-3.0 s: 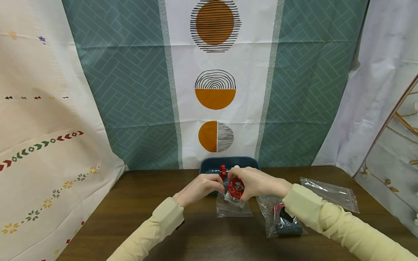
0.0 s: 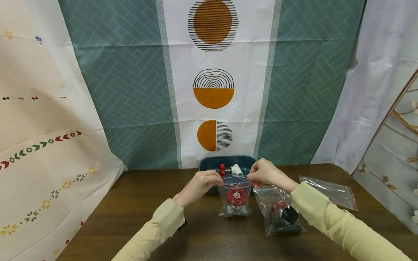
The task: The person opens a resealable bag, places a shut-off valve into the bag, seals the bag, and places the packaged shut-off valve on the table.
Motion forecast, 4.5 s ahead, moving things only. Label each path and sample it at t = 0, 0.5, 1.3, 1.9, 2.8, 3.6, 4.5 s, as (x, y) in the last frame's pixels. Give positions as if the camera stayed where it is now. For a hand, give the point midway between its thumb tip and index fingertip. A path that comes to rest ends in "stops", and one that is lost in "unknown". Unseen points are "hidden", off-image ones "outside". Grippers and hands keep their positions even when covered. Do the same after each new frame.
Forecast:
right hand: (248, 180) (247, 179) (250, 178) (247, 174) (224, 182) (224, 185) (227, 185)

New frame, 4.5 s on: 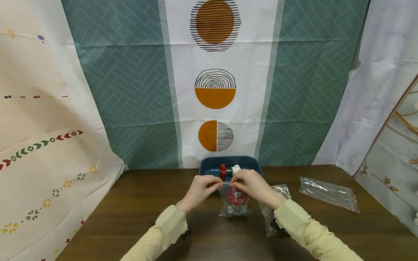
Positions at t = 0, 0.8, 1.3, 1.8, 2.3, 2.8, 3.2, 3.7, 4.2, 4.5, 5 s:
right hand: (228, 185) (228, 186) (230, 186) (232, 186) (232, 185) (236, 186) (236, 186) (236, 186) (241, 186) stops

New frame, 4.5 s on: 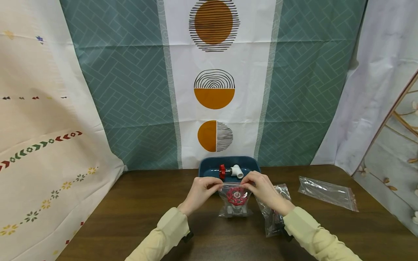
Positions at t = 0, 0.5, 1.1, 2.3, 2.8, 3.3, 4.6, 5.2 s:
metal valve with red handwheel: (236, 201) (237, 201) (236, 201) (237, 201) (237, 201) (237, 200) (237, 200) (228, 201)
left hand: (221, 186) (221, 186) (221, 186) (221, 187) (222, 186) (228, 190) (236, 195) (227, 195)
right hand: (240, 186) (239, 186) (245, 187) (248, 187) (249, 187) (249, 187) (255, 180) (272, 172)

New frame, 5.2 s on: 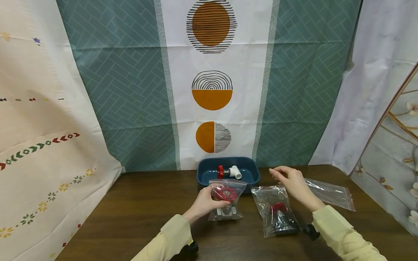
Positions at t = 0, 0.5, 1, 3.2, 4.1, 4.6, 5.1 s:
metal valve with red handwheel: (226, 202) (203, 203) (191, 206) (182, 216) stops
clear resealable bag: (226, 199) (201, 202) (189, 204) (182, 212) (184, 212) (182, 211) (180, 209)
clear resealable bag: (327, 194) (327, 194) (327, 194) hidden (324, 187) (321, 178) (312, 168)
left hand: (225, 196) (202, 194) (190, 197) (181, 204) (182, 205) (178, 204) (171, 192)
right hand: (269, 172) (284, 169) (306, 175) unknown

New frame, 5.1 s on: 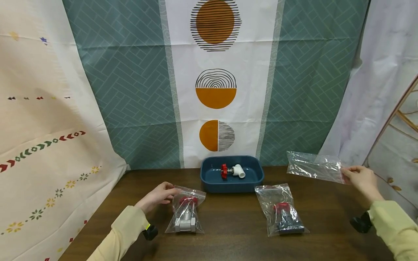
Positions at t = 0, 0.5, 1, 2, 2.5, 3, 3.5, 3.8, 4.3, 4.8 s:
clear resealable bag: (317, 167) (292, 166) (276, 171) (247, 188) (242, 194) (241, 198) (241, 198) (241, 202) (244, 191) (246, 188)
left hand: (175, 190) (182, 176) (200, 174) (233, 175) (241, 171) (243, 174) (240, 177) (239, 180) (240, 189) (245, 197)
right hand: (343, 171) (316, 164) (298, 164) (264, 170) (251, 174) (246, 176) (245, 175) (246, 176) (246, 167) (244, 166)

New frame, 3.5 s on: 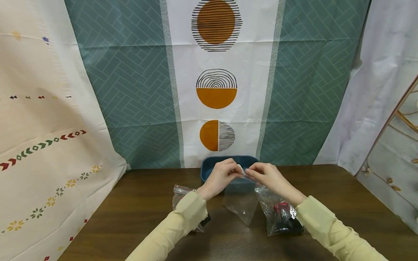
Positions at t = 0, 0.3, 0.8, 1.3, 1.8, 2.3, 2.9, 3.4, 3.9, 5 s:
clear resealable bag: (242, 198) (241, 202) (244, 191) (246, 188) (243, 192) (242, 199) (236, 205) (230, 208) stops
left hand: (240, 176) (239, 179) (240, 189) (245, 196) (236, 185) (234, 190) (225, 193) (217, 198) (216, 202) (213, 202)
right hand: (245, 174) (246, 176) (246, 166) (244, 165) (243, 169) (237, 173) (230, 169) (225, 171) (221, 172) (222, 173)

